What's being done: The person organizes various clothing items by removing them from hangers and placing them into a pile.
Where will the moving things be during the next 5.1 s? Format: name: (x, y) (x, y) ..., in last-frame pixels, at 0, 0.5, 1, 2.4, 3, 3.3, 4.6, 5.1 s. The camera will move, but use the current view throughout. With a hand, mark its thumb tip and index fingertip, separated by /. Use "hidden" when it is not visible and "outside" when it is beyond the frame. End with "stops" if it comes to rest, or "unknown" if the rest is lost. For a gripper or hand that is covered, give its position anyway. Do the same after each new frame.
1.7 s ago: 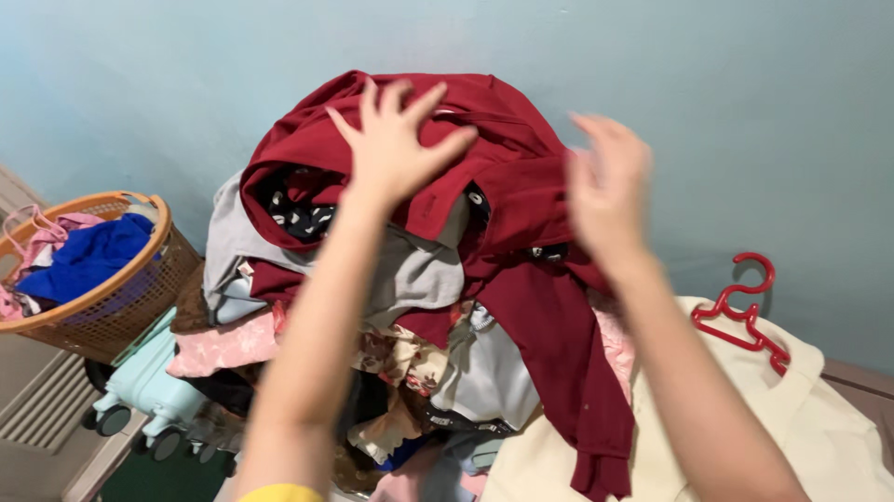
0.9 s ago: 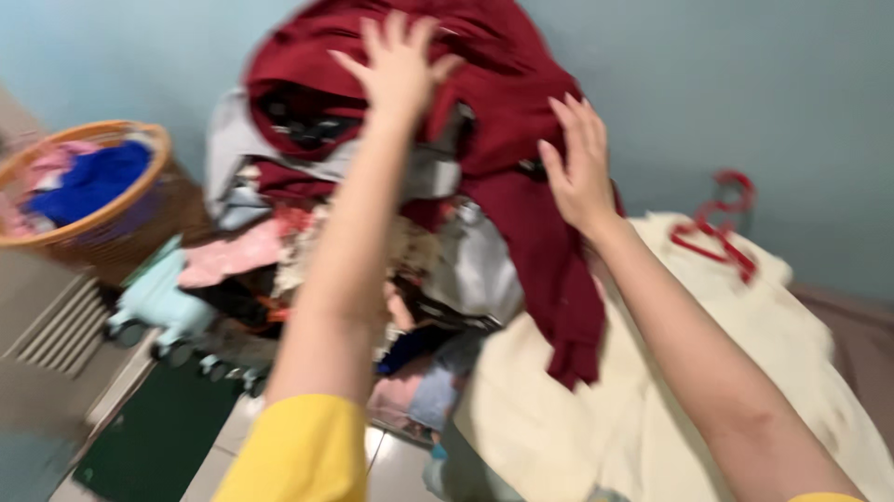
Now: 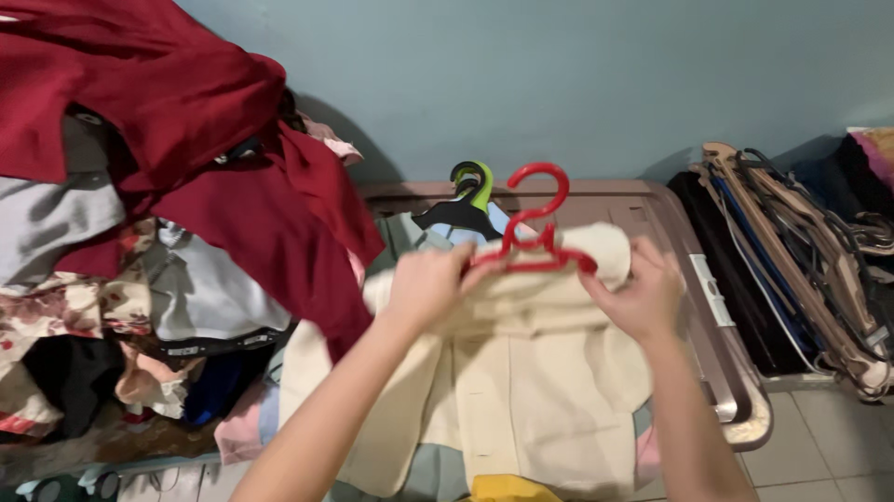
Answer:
cream knit cardigan: (496, 356) (494, 369) (490, 358) (485, 372) (476, 385) (476, 391) (468, 394) (483, 385)
red plastic hanger: (531, 244) (485, 279) (468, 254) (452, 281) (465, 311) (463, 314) (458, 327) (467, 300)
sage green collared shirt: (405, 237) (405, 237) (405, 237) (405, 237) (405, 237) (405, 237) (541, 307) (569, 291)
black plastic hanger: (458, 216) (458, 216) (458, 216) (458, 216) (458, 216) (458, 216) (480, 242) (490, 222)
light blue collared shirt: (496, 219) (496, 219) (496, 219) (496, 219) (496, 219) (496, 219) (563, 285) (583, 266)
lime green plastic hanger: (482, 188) (482, 188) (482, 188) (482, 188) (482, 188) (482, 188) (495, 204) (502, 170)
stack of assorted clothes on hangers: (482, 279) (482, 279) (482, 279) (482, 279) (482, 279) (508, 287) (523, 299) (542, 286)
left hand: (491, 268)/(464, 261) (455, 298)/(427, 300) (459, 233)/(438, 236) (424, 279)/(403, 263) (454, 320)/(431, 289) (477, 248)/(453, 199) (462, 273)/(454, 195) (471, 227)/(467, 182)
right hand: (579, 278)/(598, 257) (523, 298)/(542, 269) (539, 279)/(544, 274) (541, 354)/(533, 319) (484, 245)/(505, 207) (506, 207)/(519, 231) (501, 236)/(497, 211) (510, 218)/(506, 184)

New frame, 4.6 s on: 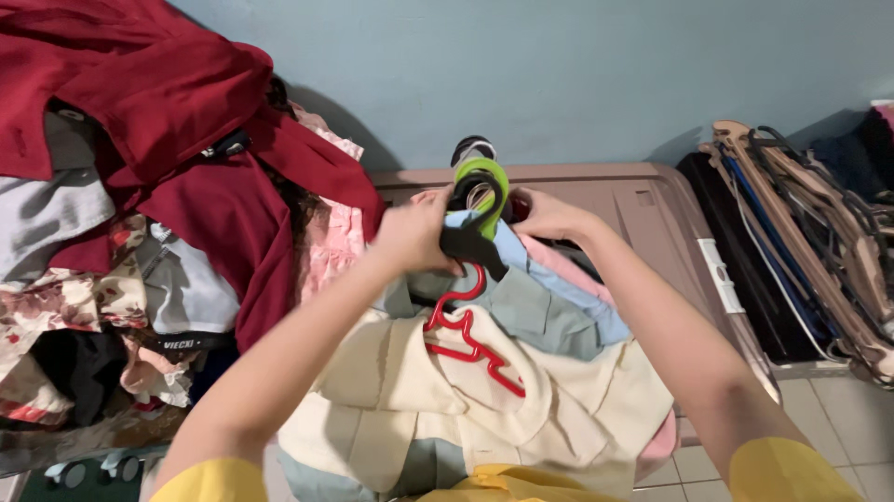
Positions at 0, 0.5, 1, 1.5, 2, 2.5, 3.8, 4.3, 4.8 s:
cream knit cardigan: (468, 397) (481, 391) (502, 327) (482, 325) (470, 320) (461, 316) (473, 296) (472, 297) (473, 308)
red plastic hanger: (458, 328) (464, 303) (462, 227) (462, 251) (454, 248) (461, 222) (545, 194) (543, 207) (515, 224)
sage green collared shirt: (538, 314) (568, 300) (581, 208) (490, 433) (457, 428) stops
black plastic hanger: (472, 245) (480, 227) (470, 127) (469, 181) (445, 182) stops
light blue collared shirt: (566, 286) (585, 269) (575, 139) (527, 188) (440, 156) stops
lime green plastic hanger: (492, 202) (495, 169) (471, 53) (481, 119) (474, 120) stops
stack of assorted clothes on hangers: (510, 314) (526, 301) (538, 245) (507, 280) (482, 325) stops
left hand: (460, 273)/(451, 191) (467, 226)/(459, 181) (445, 121)/(429, 71) (450, 200)/(447, 141) (443, 246)/(419, 215) (426, 254)/(422, 226) (372, 216)/(366, 214) (381, 234)/(376, 235) (427, 219)/(422, 221)
right hand: (503, 233)/(499, 206) (510, 215)/(507, 178) (513, 114)/(489, 87) (506, 158)/(508, 136) (512, 287)/(529, 259) (464, 191)/(497, 175) (613, 122)/(645, 133) (595, 135)/(618, 141) (509, 197)/(514, 188)

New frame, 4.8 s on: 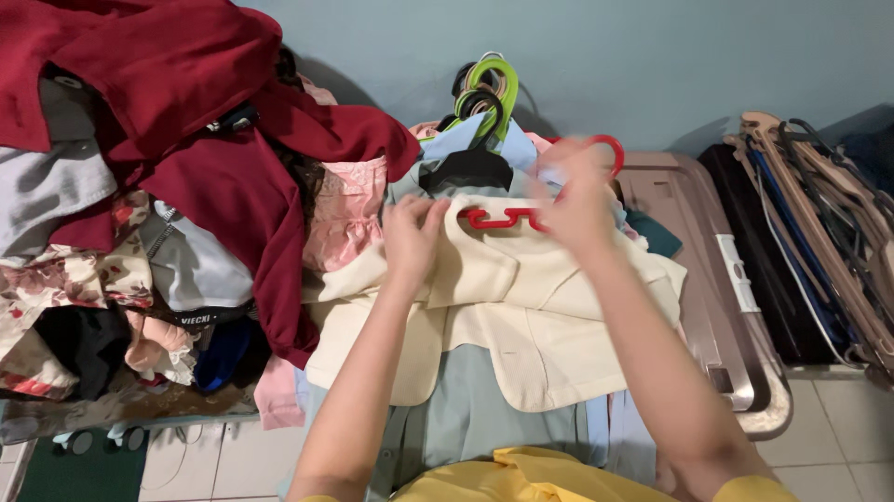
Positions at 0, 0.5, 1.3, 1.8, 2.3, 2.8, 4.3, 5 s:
cream knit cardigan: (489, 296) (491, 265) (490, 278) (485, 278) (502, 301) (497, 296) stops
red plastic hanger: (538, 212) (590, 198) (600, 200) (614, 211) (687, 162) (523, 173) (411, 142) (760, 193)
left hand: (446, 203)/(440, 204) (418, 135)/(418, 137) (416, 156)/(423, 176) (427, 166)/(431, 182) (472, 237)/(469, 241) (472, 235)/(457, 210) (366, 138)/(376, 127) (745, 138)/(725, 139)
right hand: (533, 184)/(539, 174) (489, 212)/(488, 213) (475, 189)/(477, 186) (496, 181)/(500, 175) (583, 101)/(579, 109) (385, 198)/(379, 188) (624, 183)/(603, 176) outside/(889, 129)

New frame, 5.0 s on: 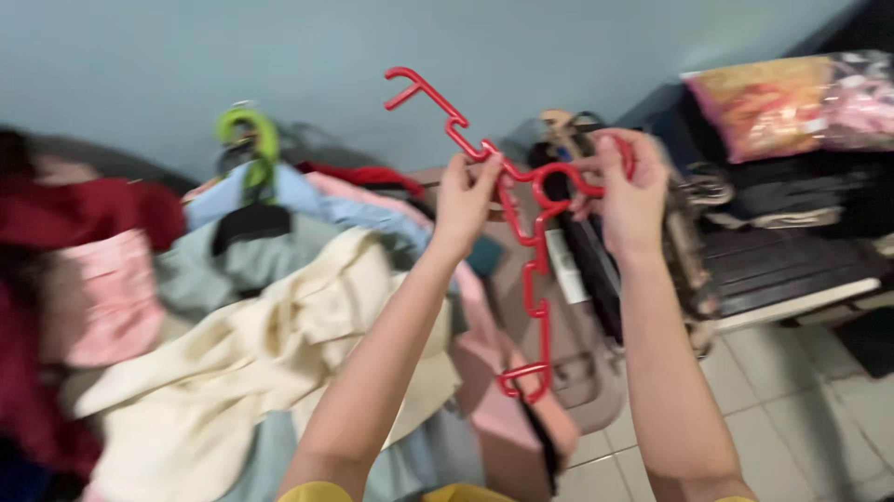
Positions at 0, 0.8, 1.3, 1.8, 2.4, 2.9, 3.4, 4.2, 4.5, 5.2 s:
cream knit cardigan: (265, 363) (265, 363) (265, 363) (290, 376) (292, 339) outside outside outside outside outside
red plastic hanger: (528, 206) (662, 217) (671, 192) stops
sage green collared shirt: (237, 265) (237, 265) (237, 265) (237, 265) (237, 265) (237, 265) (237, 265) (237, 265) (237, 265) (324, 372)
left hand: (501, 158)/(494, 158) (678, 179)/(638, 162) (554, 183)/(537, 145) (267, 421)/(226, 322) (163, 327)/(181, 311) outside outside outside unknown
right hand: (609, 141)/(604, 137) (736, 167)/(780, 161) (576, 163)/(588, 153) (347, 349)/(361, 281) (398, 258)/(382, 230) outside outside outside (242, 169)/(248, 132) (291, 262)/(325, 233)

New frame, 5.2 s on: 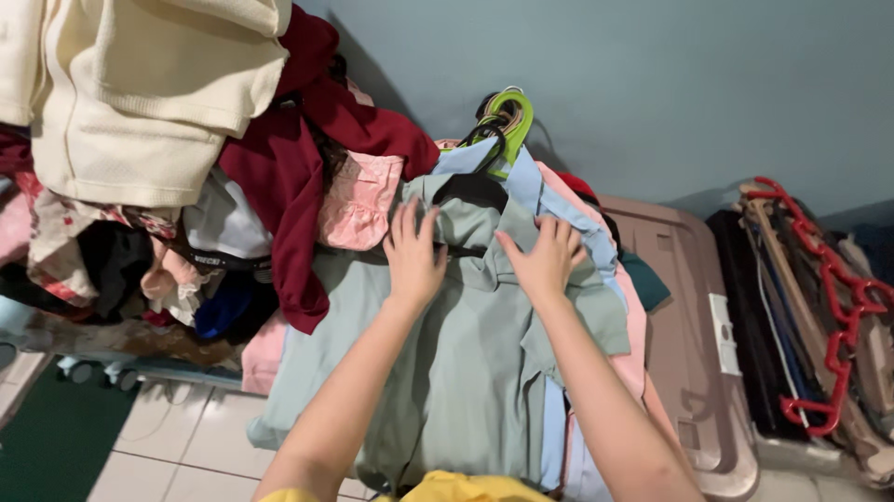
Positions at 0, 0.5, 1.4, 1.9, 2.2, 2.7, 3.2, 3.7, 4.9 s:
sage green collared shirt: (461, 342) (451, 352) (492, 350) (480, 347) (478, 334) (478, 334) (478, 334) (478, 334) (489, 367)
black plastic hanger: (471, 192) (467, 212) (589, 246) (576, 203) (471, 149) (522, 73) (850, 240) (878, 310) (872, 274)
left hand: (442, 252)/(433, 209) (426, 216)/(412, 207) (456, 191)/(449, 188) (440, 212)/(423, 174) (303, 114)/(302, 105) (429, 97)/(327, 57) (772, 255)/(745, 188) (853, 306)/(814, 247) (457, 286)/(452, 258)
right hand: (499, 239)/(535, 224) (486, 232)/(508, 213) (617, 238)/(614, 234) (611, 195)/(606, 191) (507, 146)/(501, 147) (562, 111)/(553, 110) (877, 243)/outside outside (549, 287)/(561, 261)

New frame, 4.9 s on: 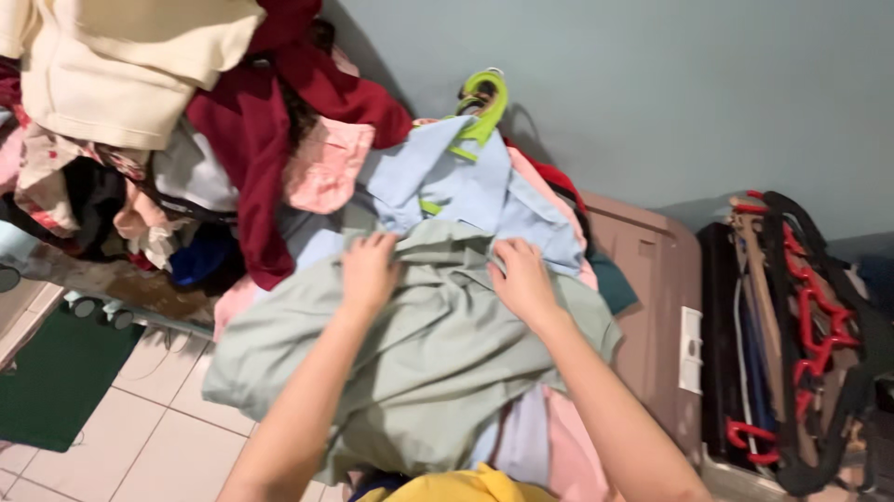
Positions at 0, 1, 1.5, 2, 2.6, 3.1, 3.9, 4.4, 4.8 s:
sage green collared shirt: (426, 349) (305, 100) (100, 66) (132, 59) (112, 60) stops
light blue collared shirt: (454, 188) (454, 188) (454, 188) (454, 188) (454, 188) (394, 309) (440, 299) (478, 260) (439, 274)
lime green plastic hanger: (478, 132) (478, 132) (478, 132) (478, 132) (478, 132) (454, 138) (536, 124) (608, 79) (536, 139)
left hand: (396, 264)/(393, 236) (158, 199)/(132, 149) outside outside (344, 202)/(338, 158) (391, 297)/(424, 257) (427, 134)/(423, 128) (357, 120)/(358, 116) (287, 120)/(288, 119)
right hand: (484, 273)/(498, 249) outside outside outside (469, 175)/(495, 157) (456, 169)/(479, 134) (544, 148)/(556, 107) (627, 15)/(619, 28) (568, 87)/(561, 77)

